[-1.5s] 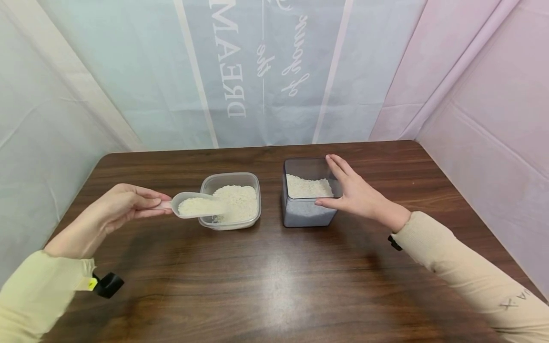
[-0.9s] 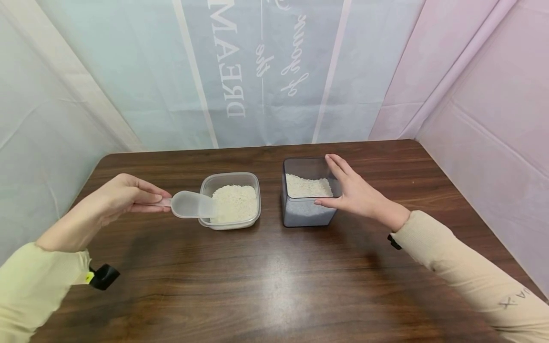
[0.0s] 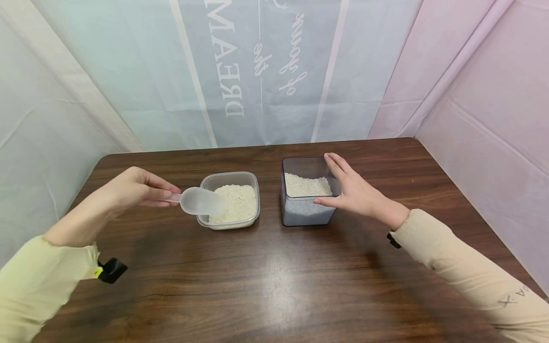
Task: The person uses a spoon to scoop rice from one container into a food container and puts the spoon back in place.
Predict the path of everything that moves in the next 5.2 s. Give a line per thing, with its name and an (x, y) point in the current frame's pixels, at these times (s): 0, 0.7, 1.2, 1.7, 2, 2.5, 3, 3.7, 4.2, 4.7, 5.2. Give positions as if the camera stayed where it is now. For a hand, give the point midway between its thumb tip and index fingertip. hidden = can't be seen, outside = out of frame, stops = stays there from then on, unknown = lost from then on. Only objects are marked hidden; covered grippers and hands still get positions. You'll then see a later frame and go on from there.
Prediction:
translucent plastic scoop: (197, 201) (212, 185) (222, 175) (234, 163) (242, 156) (257, 151) (270, 151) (279, 159) (286, 162) (294, 161) (299, 163)
left hand: (176, 195) (187, 180) (199, 169) (210, 157) (219, 151) (235, 145) (249, 145) (269, 151) (277, 152) (289, 150) (293, 151)

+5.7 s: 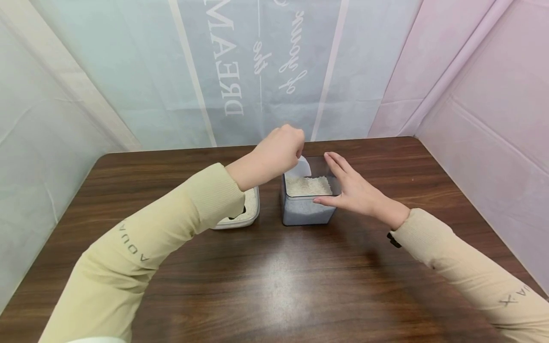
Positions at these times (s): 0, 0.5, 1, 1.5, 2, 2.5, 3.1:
translucent plastic scoop: (300, 168) (299, 174) (298, 177) (299, 181) (302, 182) (305, 184) (307, 185)
left hand: (298, 153) (300, 158) (297, 166) (299, 171) (305, 170) (307, 172) (310, 176)

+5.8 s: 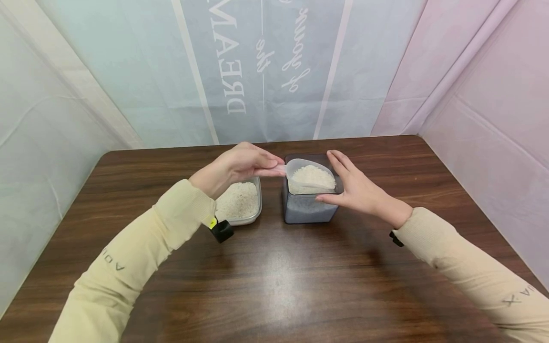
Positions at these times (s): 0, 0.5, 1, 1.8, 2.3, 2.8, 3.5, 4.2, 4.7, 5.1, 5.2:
translucent plastic scoop: (306, 174) (300, 171) (292, 168) (275, 168) (256, 167) (239, 171) (225, 179) (213, 183) (203, 186) (199, 189) (199, 189)
left hand: (284, 163) (274, 162) (265, 161) (246, 163) (227, 163) (209, 169) (196, 178) (183, 184) (172, 187) stops

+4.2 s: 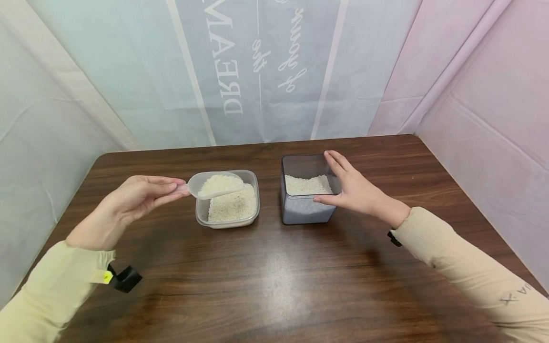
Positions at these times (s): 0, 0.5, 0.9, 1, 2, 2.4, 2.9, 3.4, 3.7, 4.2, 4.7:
translucent plastic scoop: (210, 185) (199, 188) (196, 190) (195, 191) (190, 190) (193, 188) (205, 183) (219, 174) (227, 170) (239, 164) (255, 160)
left hand: (179, 186) (169, 189) (165, 191) (165, 191) (162, 187) (167, 186) (179, 181) (193, 172) (202, 169) (216, 163) (232, 160)

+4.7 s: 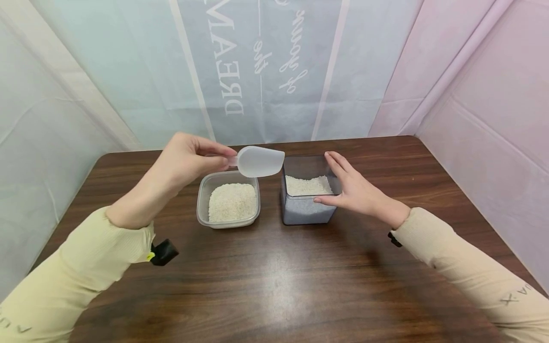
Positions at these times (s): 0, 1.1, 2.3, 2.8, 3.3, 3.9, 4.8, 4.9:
translucent plastic scoop: (256, 161) (279, 161) (298, 165) (298, 169) (300, 175) (304, 181) (309, 185) (309, 185)
left hand: (233, 160) (265, 154) (289, 154) (292, 157) (297, 163) (303, 171) (310, 176) (310, 177)

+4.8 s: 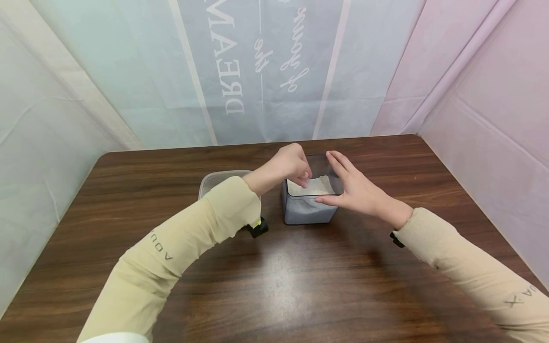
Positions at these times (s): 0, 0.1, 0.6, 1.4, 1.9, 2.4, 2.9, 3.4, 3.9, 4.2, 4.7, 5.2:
translucent plastic scoop: (311, 185) (310, 186) (311, 184) (313, 180) (312, 178) (308, 175) (304, 171) (293, 167) (280, 164) (270, 163) (257, 164) (243, 170)
left hand: (311, 176) (311, 177) (311, 175) (303, 169) (295, 166) (285, 161) (278, 157) (265, 156) (251, 156) (240, 156) (226, 157) (211, 163)

